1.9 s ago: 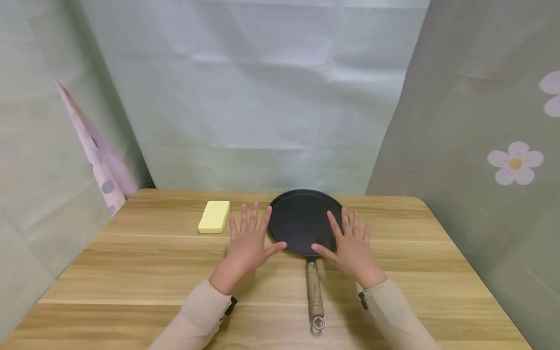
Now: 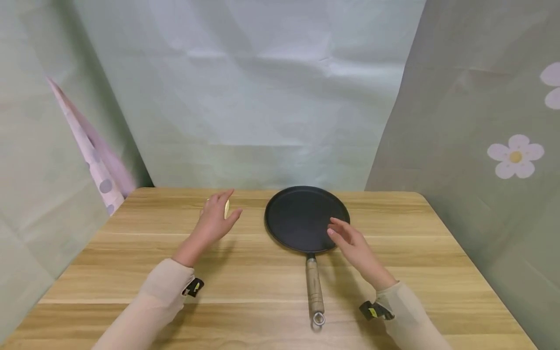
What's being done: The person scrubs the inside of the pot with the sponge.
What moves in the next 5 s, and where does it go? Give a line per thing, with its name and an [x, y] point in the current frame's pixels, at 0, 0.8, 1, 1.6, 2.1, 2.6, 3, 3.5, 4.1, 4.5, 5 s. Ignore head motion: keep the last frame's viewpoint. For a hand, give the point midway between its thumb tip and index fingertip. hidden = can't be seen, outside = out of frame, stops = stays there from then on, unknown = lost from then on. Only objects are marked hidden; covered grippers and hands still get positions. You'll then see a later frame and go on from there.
yellow sponge: [215, 213] [215, 214] [215, 214] [215, 213] [214, 212] [214, 213] [218, 210] [229, 206] [249, 204] [270, 207] [281, 216]
left hand: [227, 200] [213, 203] [214, 206] [212, 210] [214, 213] [214, 213] [215, 212] [225, 209] [244, 208] [261, 212] [272, 223]
right hand: [320, 225] [318, 247] [315, 253] [306, 264] [304, 273] stops

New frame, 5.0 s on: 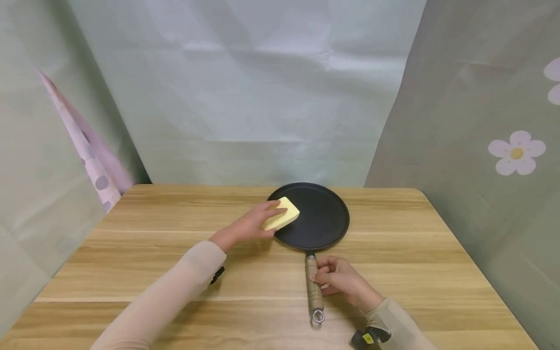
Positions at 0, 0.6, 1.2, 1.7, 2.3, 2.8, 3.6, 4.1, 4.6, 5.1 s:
yellow sponge: [280, 214] [289, 228] [291, 231] [293, 231] [298, 232] [304, 232] [315, 234] [319, 233] [324, 232] [329, 228]
left hand: [271, 220] [277, 234] [279, 240] [284, 242] [289, 241] [294, 241] [305, 242] [308, 241] [315, 239] [321, 236]

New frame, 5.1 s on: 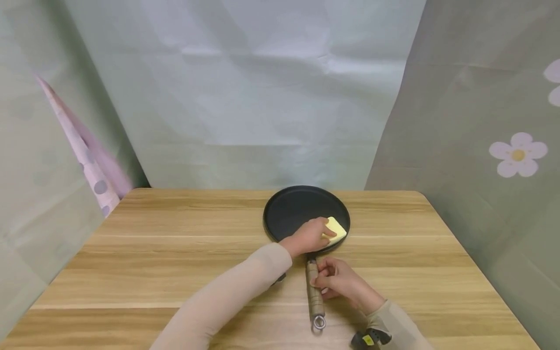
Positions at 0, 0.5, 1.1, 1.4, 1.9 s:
yellow sponge: [330, 231] [333, 228] [333, 223] [333, 220] [332, 215]
left hand: [322, 239] [326, 234] [329, 228] [329, 224] [328, 220]

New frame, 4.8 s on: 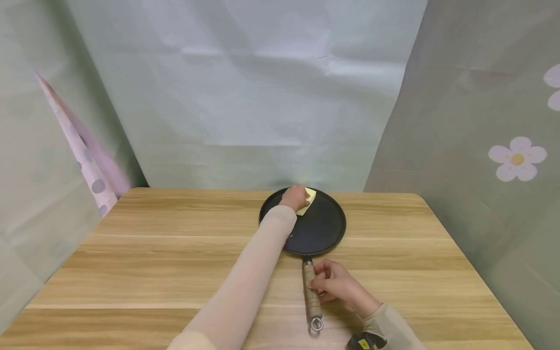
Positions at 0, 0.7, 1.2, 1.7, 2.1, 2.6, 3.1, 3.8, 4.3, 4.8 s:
yellow sponge: [303, 200] [294, 201] [294, 200] [290, 201] [286, 202] [285, 205] [284, 209] [285, 217] [288, 223] [293, 228]
left hand: [300, 199] [291, 201] [291, 203] [285, 204] [281, 204] [280, 209] [280, 213] [280, 221] [284, 228] [291, 234]

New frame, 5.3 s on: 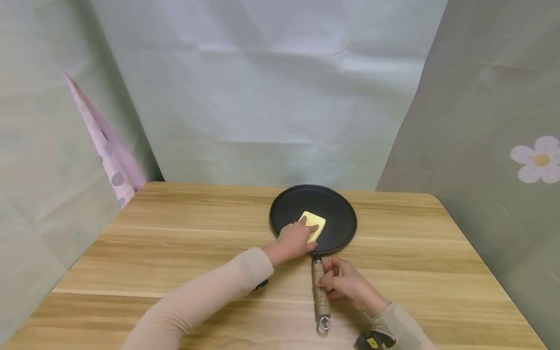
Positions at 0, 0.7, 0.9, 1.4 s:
yellow sponge: [310, 228] [322, 227] [317, 223] [298, 209]
left hand: [308, 235] [317, 231] [312, 226] [293, 211]

